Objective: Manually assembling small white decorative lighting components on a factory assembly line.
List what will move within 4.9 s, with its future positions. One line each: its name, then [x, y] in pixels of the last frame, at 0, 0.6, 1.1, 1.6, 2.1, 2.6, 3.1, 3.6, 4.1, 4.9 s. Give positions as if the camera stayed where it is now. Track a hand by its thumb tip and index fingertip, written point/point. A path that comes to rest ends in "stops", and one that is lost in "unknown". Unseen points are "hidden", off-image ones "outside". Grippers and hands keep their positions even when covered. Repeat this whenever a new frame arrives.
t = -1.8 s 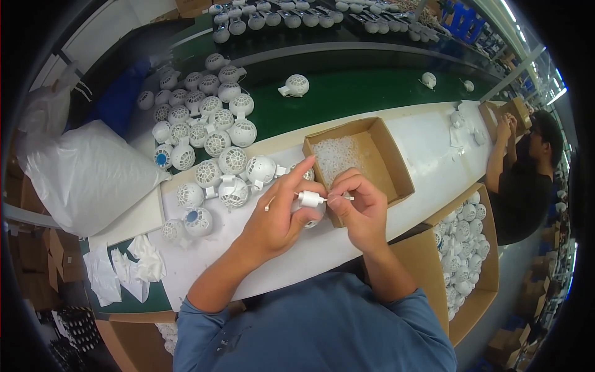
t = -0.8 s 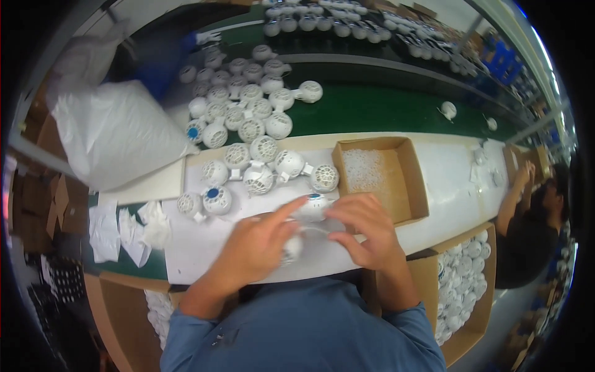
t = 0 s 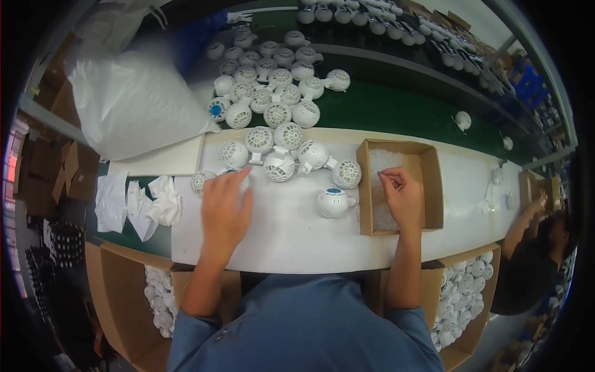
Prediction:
white ball-shaped lamp housing: [279, 166] [276, 174] [324, 185] [316, 180] [340, 192] [344, 214] [342, 205] [342, 213] [327, 187] [328, 193]
left hand: [250, 192]/[248, 169] [277, 161]/[274, 149] [333, 167]/[340, 157] [336, 170]/[339, 164] [360, 206]/[351, 163] [347, 248]/[355, 198] [351, 212]/[362, 171] [349, 191]/[369, 177] [321, 149]/[342, 147] [317, 156]/[331, 147]
right hand: [382, 177]/[384, 175] [379, 179]/[381, 174] [357, 199]/[362, 190] [341, 191]/[349, 184] [360, 184]/[362, 175] [366, 200]/[365, 192] [354, 194]/[354, 187] [357, 197]/[362, 188] [382, 169]/[386, 165] [372, 191]/[374, 188]

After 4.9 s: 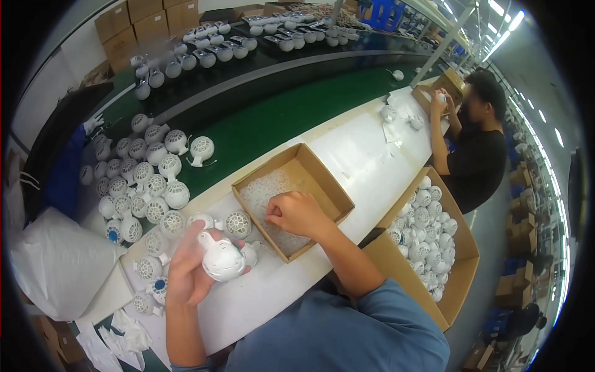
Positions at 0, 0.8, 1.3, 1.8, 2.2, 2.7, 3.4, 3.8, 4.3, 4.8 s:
white ball-shaped lamp housing: [223, 259] [235, 263] [237, 266] [250, 256] [234, 286] [245, 286] [256, 309] [218, 346] hidden hidden
left hand: [194, 238]/[204, 216] [226, 247]/[221, 243] [244, 255]/[243, 249] [259, 252]/[255, 242] [236, 273]/[234, 268] [243, 277]/[232, 248] [247, 282]/[251, 258] [211, 339]/[201, 309] [193, 340]/[175, 321] [260, 264]/[257, 245]
right hand: [273, 217]/[274, 213] [256, 242]/[252, 233] [261, 235]/[255, 229] [271, 232]/[269, 225] [255, 257]/[249, 249] [252, 264]/[248, 260] [261, 282]/[259, 279] [252, 267]/[246, 257] [281, 217]/[281, 213] [278, 222]/[278, 219]

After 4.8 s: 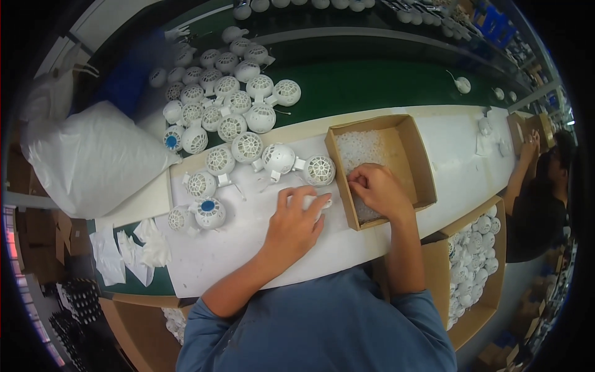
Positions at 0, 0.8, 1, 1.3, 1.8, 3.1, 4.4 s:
white ball-shaped lamp housing: [312, 206] [285, 228] [283, 232] [286, 234] [287, 222] [303, 237] [272, 219]
left hand: [319, 220]/[327, 199] [282, 209]/[282, 201] [282, 219]/[283, 209] [286, 222]/[286, 213] [296, 212]/[301, 196] [308, 212]/[318, 196] [256, 183]/[264, 188]
right hand: [354, 184]/[354, 181] [323, 213]/[325, 206] [317, 215]/[318, 204] [316, 214]/[317, 204] [319, 215]/[317, 205] [320, 218]/[324, 215] [369, 165]/[368, 163]

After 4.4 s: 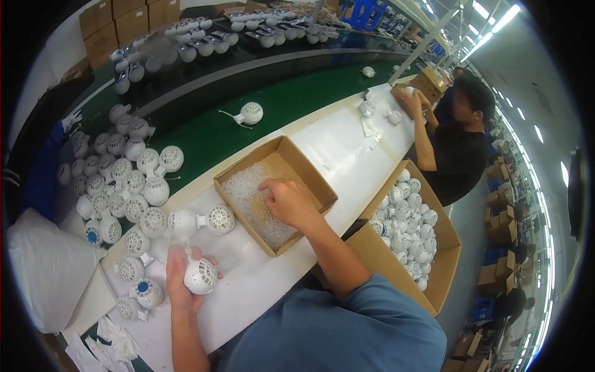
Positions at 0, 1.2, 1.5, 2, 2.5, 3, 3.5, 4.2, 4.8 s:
white ball-shaped lamp housing: [201, 276] [213, 267] [214, 266] [216, 266] [221, 270] [232, 271] hidden hidden hidden
left hand: [174, 249]/[182, 251] [212, 253]/[213, 251] [214, 253]/[213, 252] [217, 255]/[212, 238] [216, 255]/[207, 227] [220, 255]/[211, 232] [208, 270]/[190, 244] outside [146, 303]/[121, 290]
right hand: [267, 194]/[266, 192] [233, 252]/[225, 246] [240, 249]/[232, 242] [234, 255]/[227, 250] [229, 258]/[220, 252] [235, 254]/[232, 252] [218, 269]/[219, 264] [258, 209]/[259, 207] [255, 198]/[257, 195]

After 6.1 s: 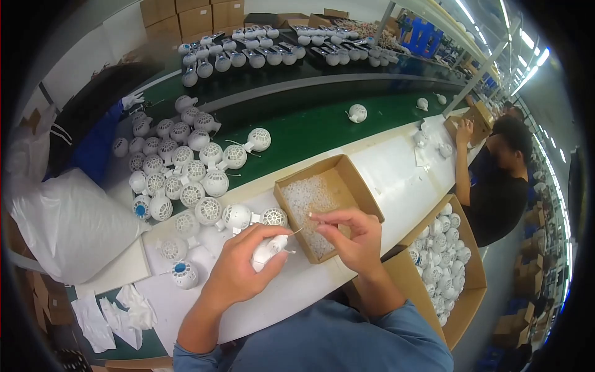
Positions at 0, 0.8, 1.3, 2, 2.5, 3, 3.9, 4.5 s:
white ball-shaped lamp housing: [268, 254] [271, 260] [271, 261] [279, 265] [286, 275] [258, 236] [245, 246] [255, 241]
left hand: [282, 257]/[285, 234] [281, 265]/[287, 247] [279, 264]/[286, 245] [289, 264]/[284, 248] [288, 250]/[291, 247] [240, 214]/[254, 190] [245, 221]/[256, 191] [261, 226]/[270, 204]
right hand: [319, 228]/[319, 221] [317, 242]/[316, 234] [312, 251]/[310, 244] [294, 257]/[294, 250] [308, 254]/[306, 244] [318, 224]/[318, 215] [317, 214]/[317, 212] [285, 251]/[282, 239]

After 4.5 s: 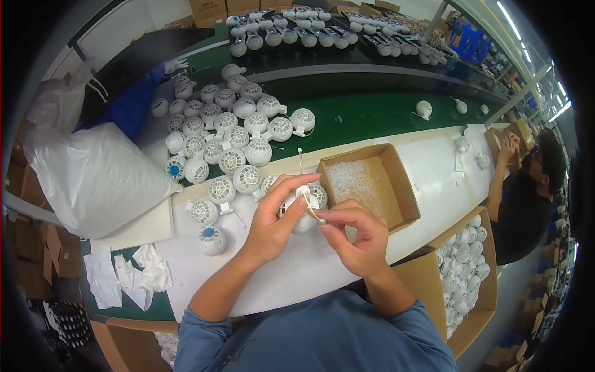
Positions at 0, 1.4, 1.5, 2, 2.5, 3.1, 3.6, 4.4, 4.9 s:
white ball-shaped lamp housing: [299, 212] [318, 251] [303, 260] [166, 345] hidden hidden hidden hidden hidden
white ball-shaped lamp housing with blue cap: [212, 241] [212, 241] [212, 241] [212, 241] [208, 242] [238, 277] [265, 260] [284, 263] [302, 266]
left hand: [304, 199]/[315, 179] [325, 245]/[323, 209] [308, 262]/[306, 225] [159, 337]/[146, 326] [215, 244]/[193, 223] [239, 267]/[236, 255] [276, 252]/[272, 248] [295, 258]/[290, 241] [302, 266]/[300, 248]
right hand: [323, 229]/[323, 216] [334, 236]/[335, 226] [324, 249]/[323, 237] [349, 203]/[350, 199] [348, 201]/[349, 197] [327, 223]/[324, 216] [314, 256]/[309, 245] [317, 253]/[318, 247] [306, 265]/[307, 255]

